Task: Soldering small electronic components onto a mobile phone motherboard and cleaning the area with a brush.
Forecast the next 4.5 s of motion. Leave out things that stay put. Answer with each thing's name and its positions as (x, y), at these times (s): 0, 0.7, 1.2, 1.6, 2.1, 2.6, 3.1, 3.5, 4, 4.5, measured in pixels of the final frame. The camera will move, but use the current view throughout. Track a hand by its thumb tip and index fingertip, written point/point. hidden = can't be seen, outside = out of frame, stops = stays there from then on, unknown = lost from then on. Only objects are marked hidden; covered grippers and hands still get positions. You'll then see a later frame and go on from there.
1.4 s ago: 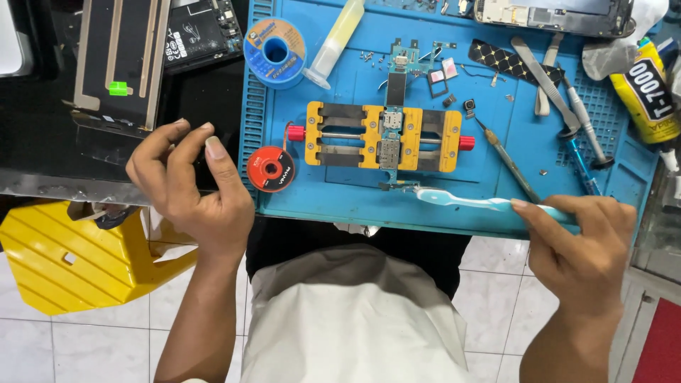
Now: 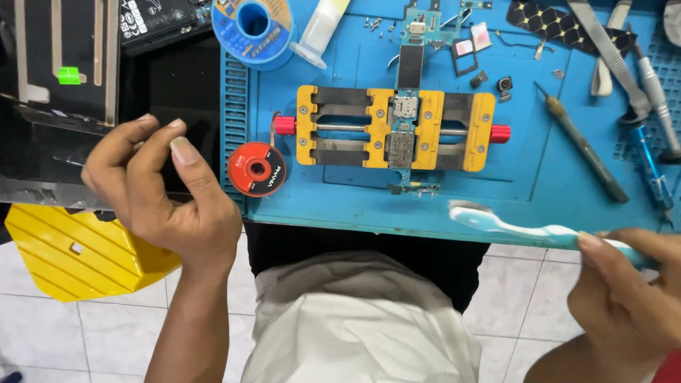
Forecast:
teal and white toothbrush: (559, 234) (523, 213) (516, 208) (634, 220) (588, 190) (591, 170) (592, 171) (591, 170) (517, 215) (507, 212)
left hand: (173, 141)/(176, 119) (172, 141)/(174, 119) (173, 141)/(175, 119) (161, 144)/(170, 124) (131, 173)/(134, 142) (124, 169)/(122, 141) (116, 161)/(114, 134) (128, 158)/(124, 133) (142, 156)/(140, 131) (147, 154)/(146, 132)
right hand: (591, 232)/(583, 237) (573, 216)/(556, 213) (571, 210)/(538, 208) (663, 236)/(655, 229) (601, 225)/(616, 221) (595, 202)/(612, 192) (593, 218)/(633, 192) (595, 217)/(627, 193) (556, 235)/(557, 222) (568, 223)/(546, 216)

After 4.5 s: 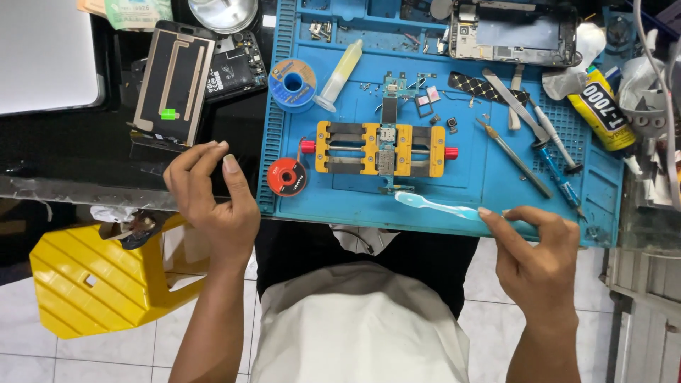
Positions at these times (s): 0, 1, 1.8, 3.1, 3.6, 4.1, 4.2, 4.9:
teal and white toothbrush: (464, 212) (517, 173) (520, 171) stops
red desoldering wick spool: (286, 177) (288, 175) (277, 176) (271, 175) stops
yellow flux syringe with red band: hidden hidden hidden hidden hidden hidden outside (410, 223)
left hand: (226, 159)/(227, 146) (307, 193)/(294, 165) (297, 183)/(286, 166) (254, 153)/(239, 138) (253, 151)/(240, 137) (243, 180)/(233, 165) (293, 228)/(289, 212) (411, 228)/(424, 223)
right hand: (509, 221)/(490, 212) (534, 205)/(543, 189) (537, 193)/(558, 174) outside unknown

